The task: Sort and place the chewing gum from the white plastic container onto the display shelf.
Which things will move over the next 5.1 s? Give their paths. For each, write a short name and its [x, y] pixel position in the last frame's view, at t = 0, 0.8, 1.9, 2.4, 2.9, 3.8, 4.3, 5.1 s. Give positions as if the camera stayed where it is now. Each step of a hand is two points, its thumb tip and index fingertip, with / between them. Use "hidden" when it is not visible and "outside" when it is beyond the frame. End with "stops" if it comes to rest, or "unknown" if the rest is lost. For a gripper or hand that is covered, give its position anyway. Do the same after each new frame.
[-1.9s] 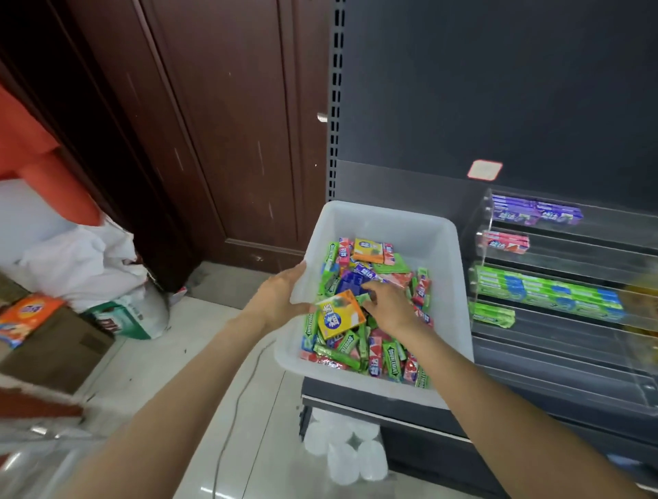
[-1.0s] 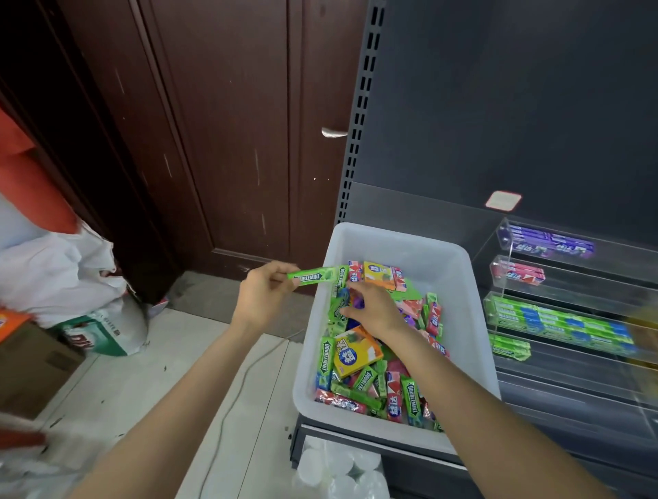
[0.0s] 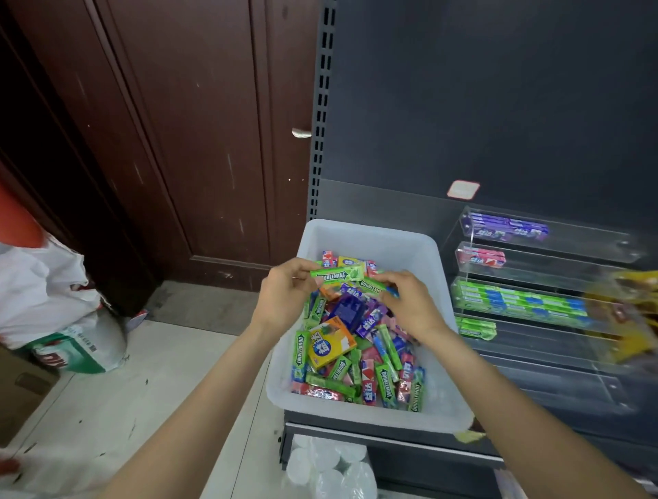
green Doublemint gum pack: [337, 275] [458, 311] [493, 321] [483, 327] stops
green and blue Doublemint gum pack: [376, 287] [483, 331] stops
green and blue Doublemint gum pack: hidden hidden hidden hidden hidden hidden [312, 324] [285, 276]
left hand: [320, 276]/[322, 270] [438, 309]/[445, 300] [475, 318]/[475, 302] [461, 334]/[445, 303] [460, 333]/[443, 302] [295, 326]/[290, 299] [293, 330]/[293, 295] [279, 273]/[283, 255]
right hand: [381, 290]/[369, 273] [492, 337]/[484, 328] [510, 327]/[504, 316] [505, 338]/[497, 329] [501, 341]/[493, 329] [344, 325]/[338, 302] [303, 330]/[305, 318] [310, 321]/[318, 289]

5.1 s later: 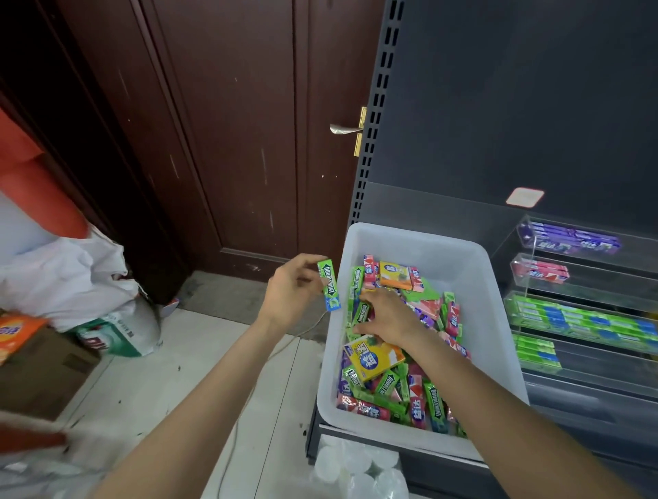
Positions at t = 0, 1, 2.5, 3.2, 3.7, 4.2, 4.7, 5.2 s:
green and blue Doublemint gum pack: [329, 285] [485, 299] [564, 319] [580, 346] [559, 349] [572, 352] [580, 353] [580, 353]
green Doublemint gum pack: [362, 312] [530, 328] [574, 354] [583, 362] stops
left hand: [323, 281]/[328, 263] [489, 300]/[498, 274] [588, 323]/[586, 298] [587, 358]/[580, 329] [563, 386]/[560, 339] [585, 366]/[575, 336] [408, 341]/[395, 303] [410, 351]/[392, 311]
right hand: [350, 329]/[357, 295] [527, 323]/[529, 288] [603, 357]/[593, 352] [627, 362]/[618, 350] [605, 360]/[594, 351] [602, 358]/[589, 343] [455, 346]/[446, 334] [430, 339]/[420, 328]

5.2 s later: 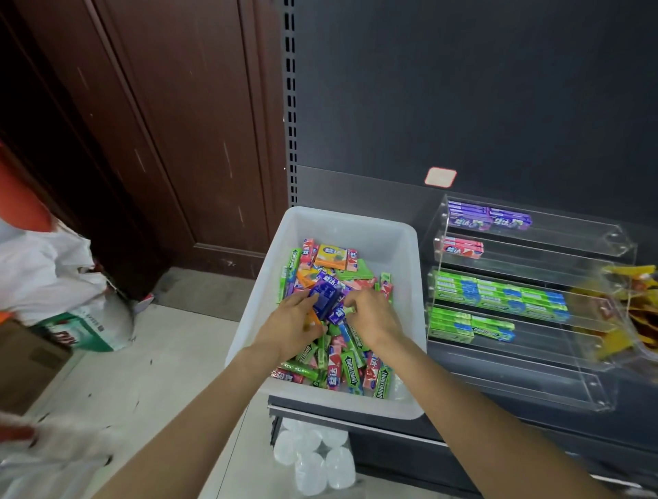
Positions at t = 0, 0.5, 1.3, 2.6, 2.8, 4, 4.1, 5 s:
green Doublemint gum pack: hidden [321, 293] [308, 297] [464, 283] [487, 291] [535, 335] [538, 326] [507, 328]
green and blue Doublemint gum pack: hidden hidden hidden [502, 308] [516, 325] [494, 328] stops
left hand: [327, 322]/[317, 287] [325, 295]/[316, 291] [310, 303]/[302, 290] [464, 280]/[453, 252] [482, 287]/[474, 260] [514, 326]/[505, 311] [494, 332]/[489, 308] [482, 324]/[478, 302]
right hand: [352, 312]/[344, 303] [347, 301]/[343, 294] [338, 331]/[342, 323] [516, 310]/[529, 306] [527, 328]/[542, 324] [525, 321]/[525, 309] [534, 323]/[537, 316] [490, 329]/[482, 318]

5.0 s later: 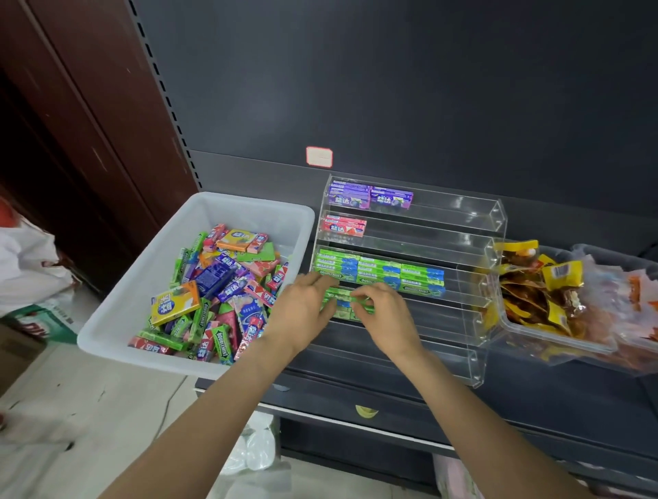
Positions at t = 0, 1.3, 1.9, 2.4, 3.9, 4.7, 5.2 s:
green Doublemint gum pack: hidden [176, 245] [151, 216] [163, 211] [385, 297] [424, 314] [410, 318]
green and blue Doublemint gum pack: hidden hidden [190, 243] [195, 232] [413, 324] stops
left hand: [335, 295]/[337, 275] [141, 255]/[149, 233] [135, 224]/[145, 212] [150, 219]/[156, 204] [377, 304]/[388, 286] [381, 336]/[381, 298] [378, 328]/[381, 298]
right hand: [351, 301]/[349, 292] [161, 253]/[172, 240] [179, 249]/[198, 223] [193, 228]/[198, 214] [414, 310]/[406, 295] [444, 319]/[438, 306] [420, 318]/[415, 307]

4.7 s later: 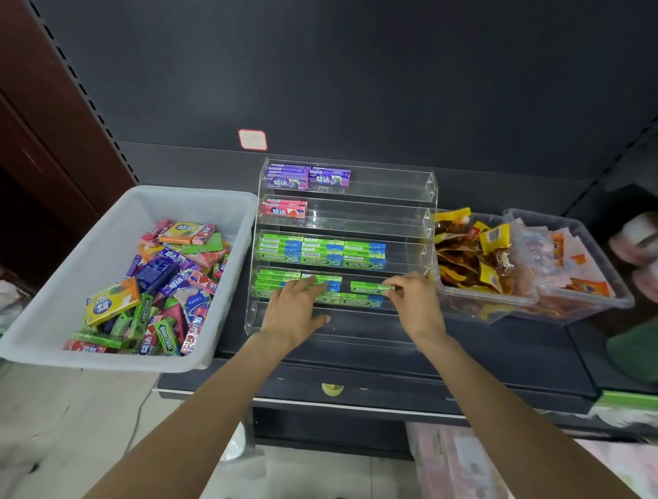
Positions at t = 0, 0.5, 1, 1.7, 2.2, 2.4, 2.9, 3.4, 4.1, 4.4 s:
green Doublemint gum pack: [371, 288] [358, 294] [363, 292] stops
purple Extra gum pack: hidden hidden hidden [175, 256] [191, 235] [193, 226] [194, 227] [250, 187] [329, 177] [327, 179]
purple Extra gum pack: hidden hidden hidden [181, 286] [181, 286] [188, 279] [201, 267] [216, 207] [283, 151] [292, 145]
left hand: [328, 313]/[327, 277] [325, 305]/[327, 277] [195, 264]/[197, 251] [150, 279]/[153, 249] [162, 274]/[167, 249] [177, 283]/[183, 263] [187, 272]/[194, 257] [208, 199]/[210, 179] [275, 137]/[265, 134] [280, 131]/[270, 129]
right hand: [388, 291]/[382, 280] [365, 292]/[361, 283] [245, 259]/[239, 246] [177, 266]/[180, 250] [192, 246]/[199, 238] [194, 238]/[200, 230] [191, 241]/[199, 230] [254, 194]/[260, 186] [343, 176]/[340, 170] [346, 177]/[343, 182]

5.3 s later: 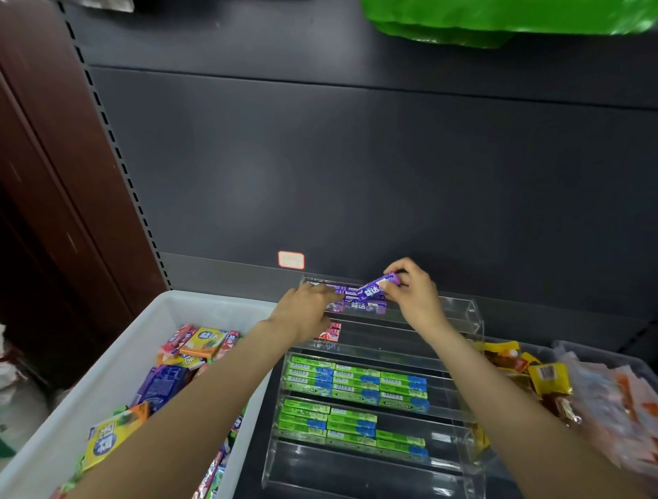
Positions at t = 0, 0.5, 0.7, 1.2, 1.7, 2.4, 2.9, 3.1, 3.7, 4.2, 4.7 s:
purple Extra gum pack: [377, 287] [362, 294] [372, 293] stops
pink Extra gum pack: hidden hidden hidden [161, 338] [160, 344] [200, 324] [229, 307] [229, 304] [290, 310] [312, 330] [307, 329]
pink Extra gum pack: hidden hidden hidden hidden hidden [201, 344] [227, 338] [229, 339] [236, 295] [266, 295] [278, 303]
left hand: [328, 315]/[344, 287] [324, 309]/[339, 285] [298, 300]/[302, 285] [110, 350]/[118, 324] [108, 365]/[122, 331] [173, 334]/[184, 315] [228, 355]/[232, 337] [227, 346]/[226, 347] [225, 290]/[234, 286] [253, 288]/[260, 284] [265, 297]/[271, 293]
right hand: [382, 282]/[386, 277] [365, 305]/[363, 303] [330, 306]/[327, 299] [182, 351]/[186, 338] [164, 349]/[174, 327] [216, 317]/[216, 315] [247, 306]/[246, 304] [248, 303]/[246, 300] [310, 315]/[309, 302] [327, 331]/[326, 324] [315, 311]/[314, 308]

